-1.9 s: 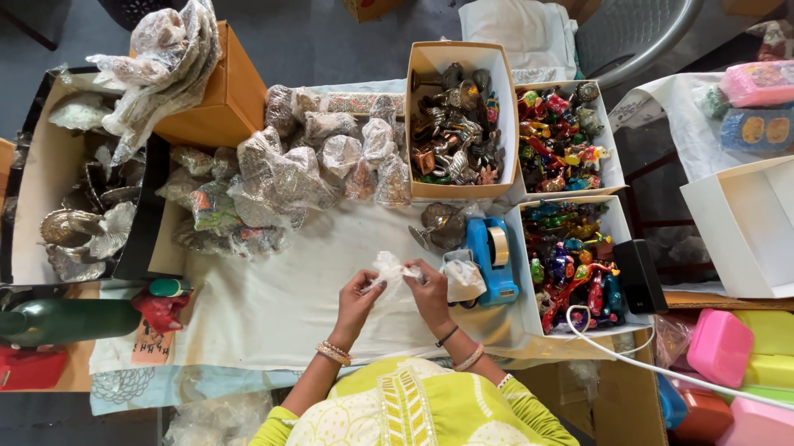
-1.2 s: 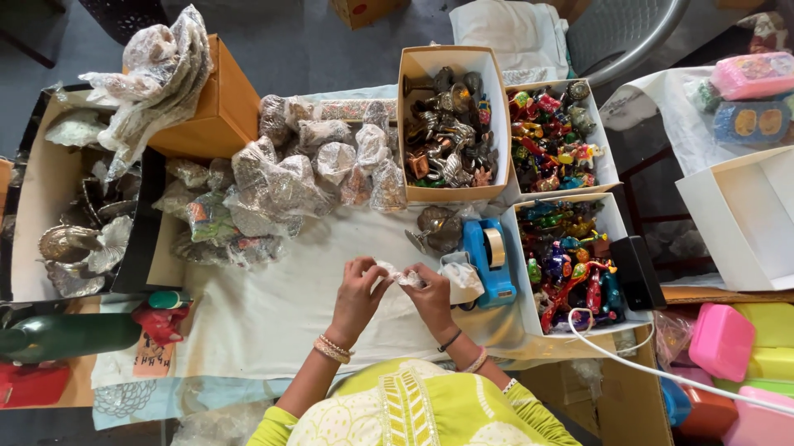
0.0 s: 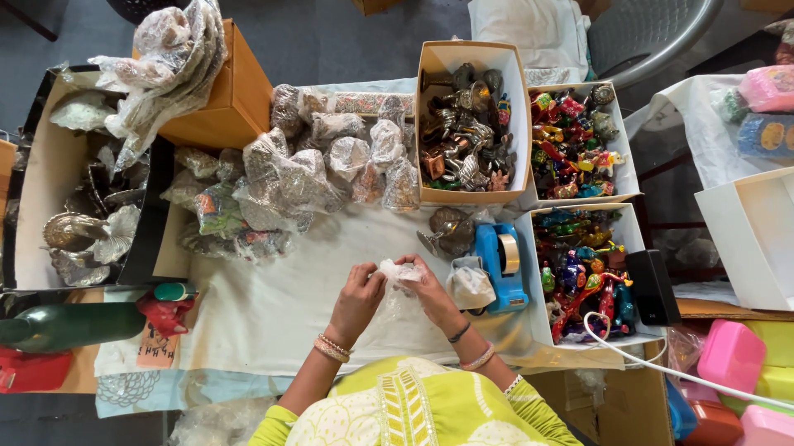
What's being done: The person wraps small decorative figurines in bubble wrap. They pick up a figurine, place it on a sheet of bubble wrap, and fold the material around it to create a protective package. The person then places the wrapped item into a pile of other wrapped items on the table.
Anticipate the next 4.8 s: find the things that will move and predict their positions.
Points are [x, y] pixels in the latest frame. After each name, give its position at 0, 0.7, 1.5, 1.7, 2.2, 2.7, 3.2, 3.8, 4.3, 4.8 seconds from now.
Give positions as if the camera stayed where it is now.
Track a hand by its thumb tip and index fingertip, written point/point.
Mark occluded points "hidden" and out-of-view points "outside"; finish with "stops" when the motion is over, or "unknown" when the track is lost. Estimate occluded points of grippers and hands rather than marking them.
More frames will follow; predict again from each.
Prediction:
clear bubble wrap sheet: [398, 279] [406, 283] [417, 289] [413, 287] [414, 286] [410, 276] [409, 267] [411, 269] [379, 270] [366, 256]
left hand: [385, 282]/[381, 277] [370, 267]/[365, 266] [407, 283]/[403, 275] [404, 279]/[401, 272] [401, 284]/[397, 277] [399, 281]/[393, 270] [405, 272]/[396, 270] [367, 261]/[367, 267] [335, 275]/[343, 272] [341, 276]/[340, 252]
right hand: [402, 277]/[400, 264] [412, 279]/[416, 262] [425, 278]/[421, 271] [419, 282]/[420, 258] [428, 270]/[426, 264] [423, 272]/[420, 259] [416, 277]/[416, 261] [459, 247]/[457, 247] [418, 246]/[407, 240] [403, 252]/[401, 240]

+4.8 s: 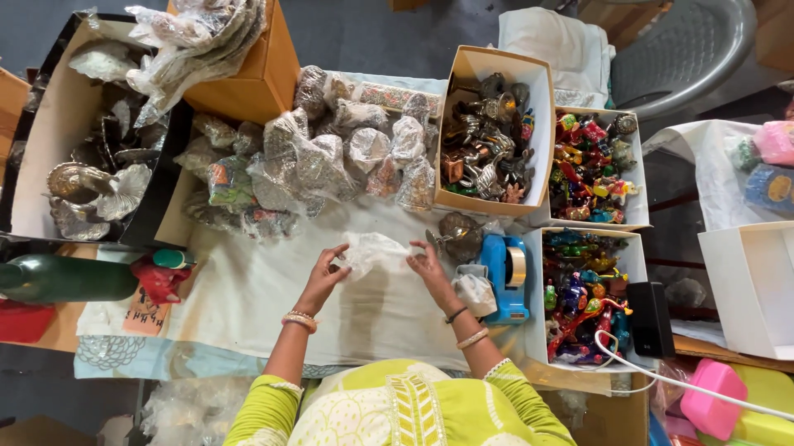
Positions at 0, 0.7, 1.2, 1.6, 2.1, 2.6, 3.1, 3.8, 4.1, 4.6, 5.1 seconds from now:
clear bubble wrap sheet: [375, 254] [374, 276] [383, 278] [387, 277] [378, 272] [382, 275] [371, 283] [388, 280] stops
silver leaf-shaped dish: [124, 192] [124, 192] [124, 192] [124, 192] [124, 192] [124, 192] [124, 192] [124, 192] [124, 192] [124, 192] [138, 183]
left hand: [347, 270]/[349, 247] [339, 289]/[335, 254] [377, 298]/[376, 253] [387, 302]/[385, 260] [377, 309]/[378, 270] [372, 288]/[363, 256] [367, 279]/[363, 254] [130, 217]/[103, 196] [132, 212]/[111, 197] [107, 178]/[103, 174] [162, 149]/[157, 147]
right hand: [413, 254]/[412, 243] [430, 251]/[432, 248] [402, 308]/[408, 293] [405, 282]/[411, 280] [390, 278]/[391, 243] [406, 315]/[409, 271] [388, 286]/[392, 256] [401, 286]/[399, 259] stops

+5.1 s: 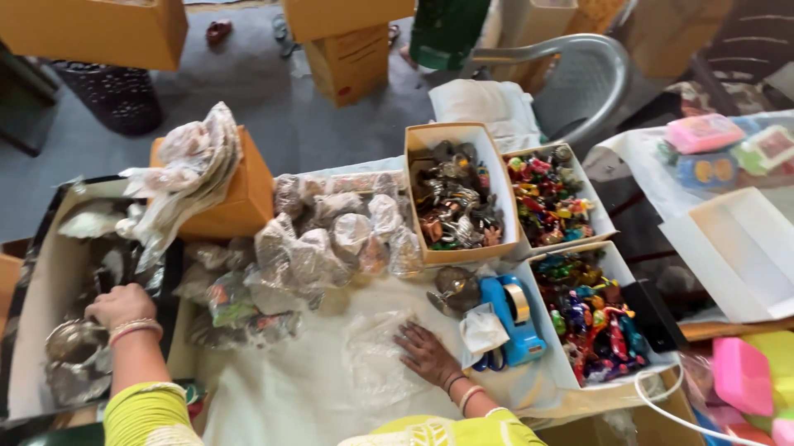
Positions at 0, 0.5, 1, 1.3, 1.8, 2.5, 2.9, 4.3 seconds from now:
silver leaf-shaped dish: [123, 332] [133, 322] [141, 313] [125, 319] [134, 307] [148, 304] stops
left hand: [136, 294]/[130, 293] [127, 309]/[133, 313] [127, 298]/[134, 300] [118, 296]/[114, 298] [114, 279]/[109, 277] [98, 329]/[93, 331] [100, 335]/[100, 333] [81, 290]/[71, 300]

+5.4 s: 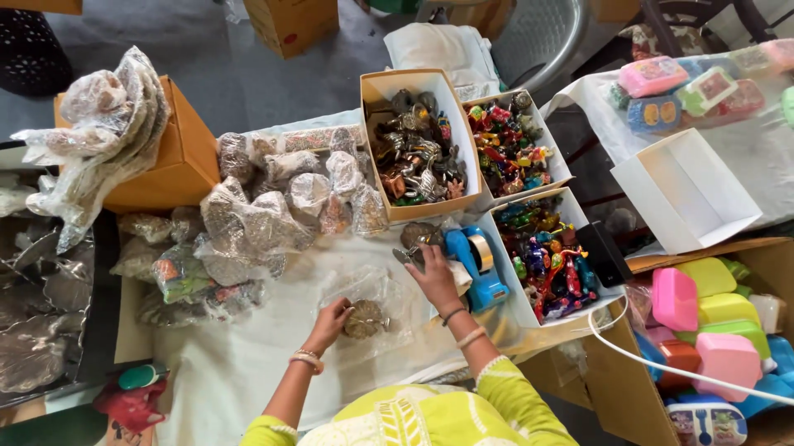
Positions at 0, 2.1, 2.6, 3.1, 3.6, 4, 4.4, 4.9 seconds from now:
small round metal figurine: [363, 318] [357, 315] [348, 313] [348, 301] [356, 310] [348, 306] [355, 293] [361, 307]
dark metal figurine with disc base: [419, 243] outside outside stops
white wiping cloth: [458, 278] [382, 286] [351, 321] [371, 287] [371, 313] [344, 309] [356, 332] [379, 318]
left hand: [352, 308]/[351, 309] [1, 311]/outside [213, 323]/[209, 316] [330, 295]/[356, 283] [335, 298]/[364, 286] [338, 291]/[365, 282] [328, 290]/[370, 287] [340, 293]/[359, 293]
right hand: [407, 265]/[418, 245] [391, 299]/[383, 286] [354, 322]/[352, 309] [374, 278]/[373, 276] [384, 323]/[377, 310] [356, 328]/[346, 308] [372, 336]/[360, 318] [387, 317]/[377, 303]

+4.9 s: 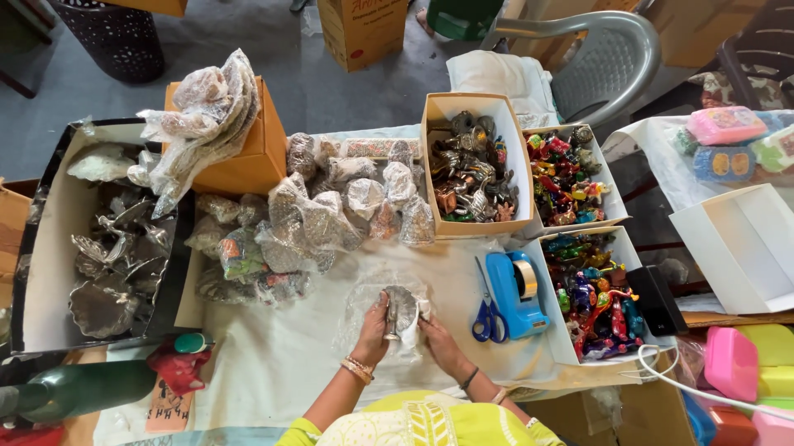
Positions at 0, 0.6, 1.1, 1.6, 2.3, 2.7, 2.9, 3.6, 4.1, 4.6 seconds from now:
clear bubble wrap sheet: [386, 317] [386, 317] [386, 317] [389, 301] [393, 309] [385, 300] [380, 301] [378, 308] [386, 295] [389, 293]
small round metal figurine: [399, 308] [379, 311] [392, 310] [391, 305] [394, 309] [391, 304] stops
white wiping cloth: [416, 322] [470, 289] stops
left hand: [382, 292]/[399, 295] [369, 303]/[375, 308] [388, 307]/[384, 309] [378, 295]/[381, 295] [387, 315]/[382, 289] [386, 313]/[381, 292] [381, 313]/[378, 293] [357, 354]/[363, 328] [389, 309]/[394, 300] [379, 300]/[381, 280]
right hand: [422, 323]/[414, 308] [436, 320]/[436, 298] [417, 313]/[421, 293] [410, 312]/[404, 296] [420, 291]/[431, 268] [410, 308]/[405, 301] [398, 327]/[389, 315] [403, 327]/[390, 315] [396, 332]/[393, 321] [398, 314]/[403, 301]

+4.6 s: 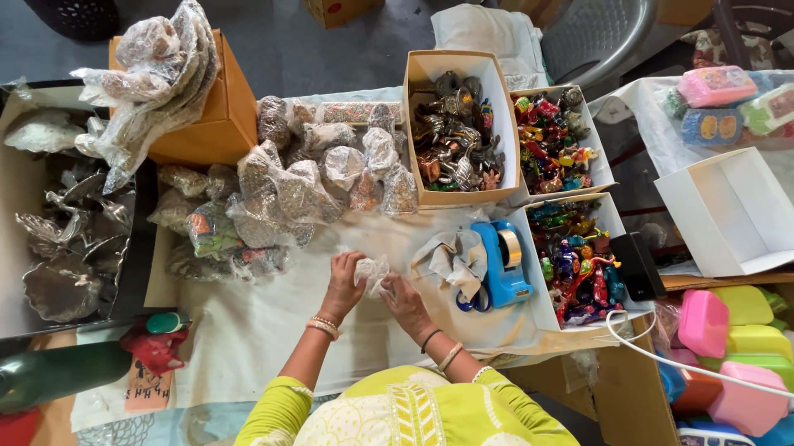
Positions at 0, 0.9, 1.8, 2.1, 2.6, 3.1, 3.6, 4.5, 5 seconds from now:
clear bubble wrap sheet: [371, 273] [375, 282] [375, 289] [375, 292] [373, 288] [377, 292] [376, 287] stops
small round metal figurine: [375, 276] [377, 284] stops
left hand: [363, 278]/[364, 257] [367, 283]/[378, 267] [368, 281]/[370, 268] [370, 283]/[370, 276] [366, 282]/[368, 274] [369, 293]/[367, 283] [380, 301]/[372, 288] stops
right hand: [382, 291]/[387, 278] [385, 291]/[384, 276] [381, 290]/[381, 275] [384, 288]/[384, 285] [382, 286]/[388, 275] [380, 293]/[386, 279] [402, 315]/[406, 299] [389, 297]/[388, 286] [394, 308]/[399, 297]

